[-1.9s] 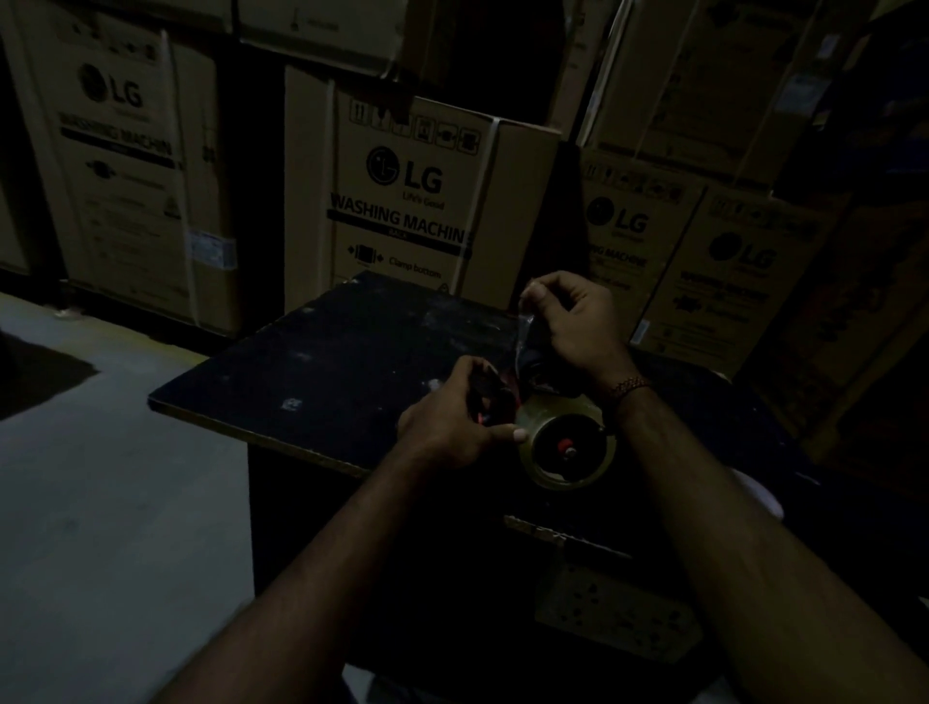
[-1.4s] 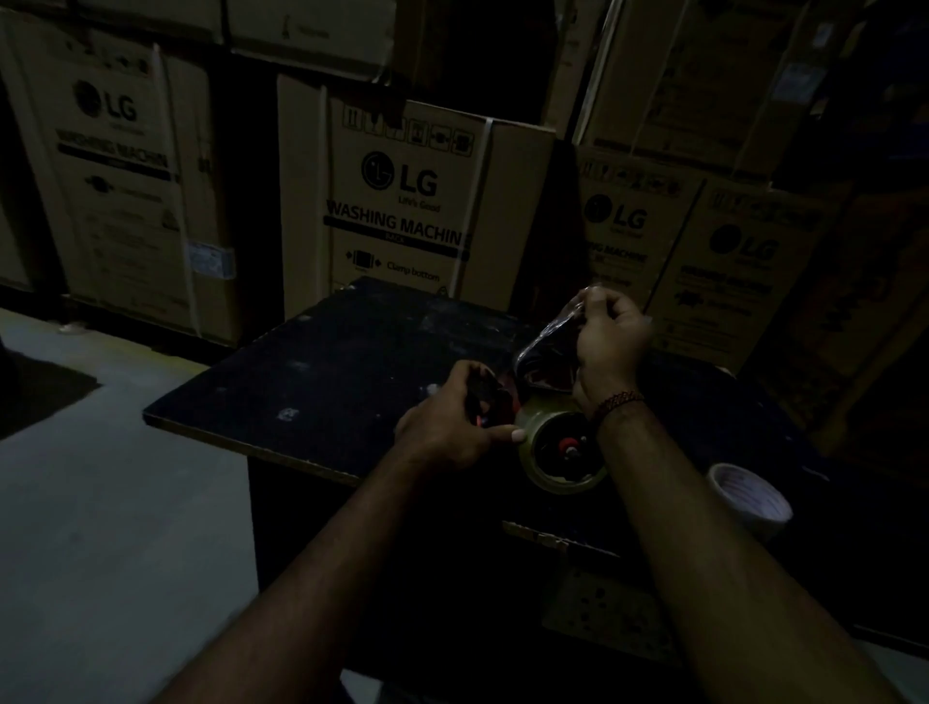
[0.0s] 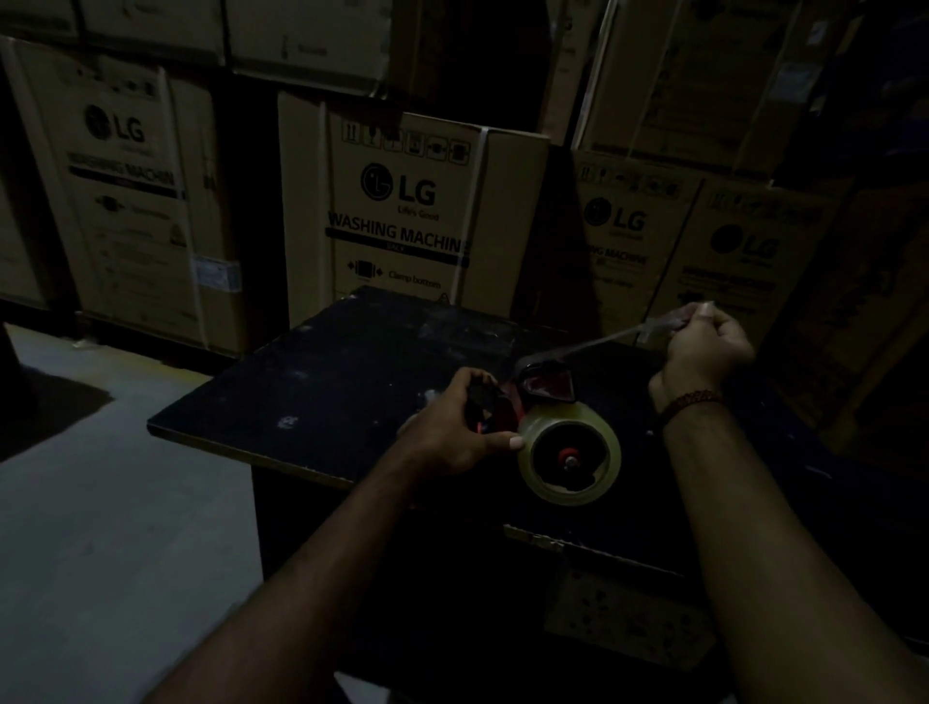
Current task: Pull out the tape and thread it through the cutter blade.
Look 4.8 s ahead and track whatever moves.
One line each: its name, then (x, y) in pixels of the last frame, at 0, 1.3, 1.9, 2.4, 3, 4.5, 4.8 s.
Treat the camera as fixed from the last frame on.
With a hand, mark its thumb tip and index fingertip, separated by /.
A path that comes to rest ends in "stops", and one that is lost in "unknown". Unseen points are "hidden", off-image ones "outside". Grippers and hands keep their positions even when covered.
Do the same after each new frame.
red-handled tape dispenser with clear tape roll: (543, 435) (542, 432) (599, 436) (702, 489) (735, 521) (735, 617) (720, 621)
strip of clear tape: (617, 335) (617, 360) (684, 379) (804, 430) (850, 411) (612, 508) (605, 481)
left hand: (524, 444)/(496, 389) (536, 431)/(505, 378) (566, 436)/(560, 403) (643, 486)/(658, 499) (689, 535)/(735, 586) (618, 527)/(618, 479) (620, 521)/(616, 507)
right hand: (707, 311)/(692, 306) (680, 376)/(673, 366) (695, 393)/(688, 406) (797, 508)/(784, 499) (714, 561)/(650, 588) (740, 665)/(676, 701) (726, 672)/outside

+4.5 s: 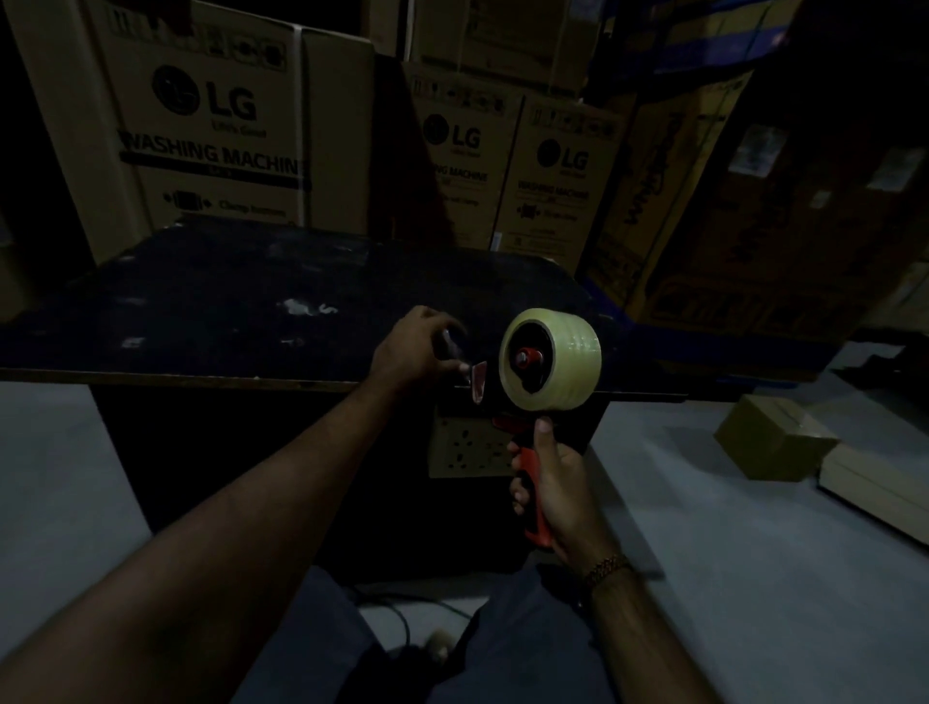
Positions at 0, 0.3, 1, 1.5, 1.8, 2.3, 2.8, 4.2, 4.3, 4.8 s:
red-handled tape dispenser with clear tape roll: (537, 392) (530, 399) (539, 448) (531, 441) (517, 439) (529, 475) (541, 448) (397, 238) (401, 231) (407, 251)
strip of clear tape: (453, 345) (446, 328) (450, 337) (449, 337) (449, 336) (452, 339) (457, 345) stops
left hand: (465, 368)/(462, 335) (466, 364)/(464, 358) (464, 364)/(453, 363) (464, 363)/(453, 362) (465, 363)/(456, 361) (466, 363)/(456, 360) (457, 362)/(458, 350) (316, 121)/(312, 127) (329, 114)/(324, 124) (328, 128)/(320, 142)
right hand: (541, 418)/(507, 456) (535, 428)/(507, 467) (542, 479)/(518, 521) (539, 465)/(522, 515) (525, 471)/(532, 525) (535, 501)/(517, 546) (555, 477)/(529, 527) (406, 244)/(408, 291) (403, 233)/(409, 286) (399, 260)/(406, 293)

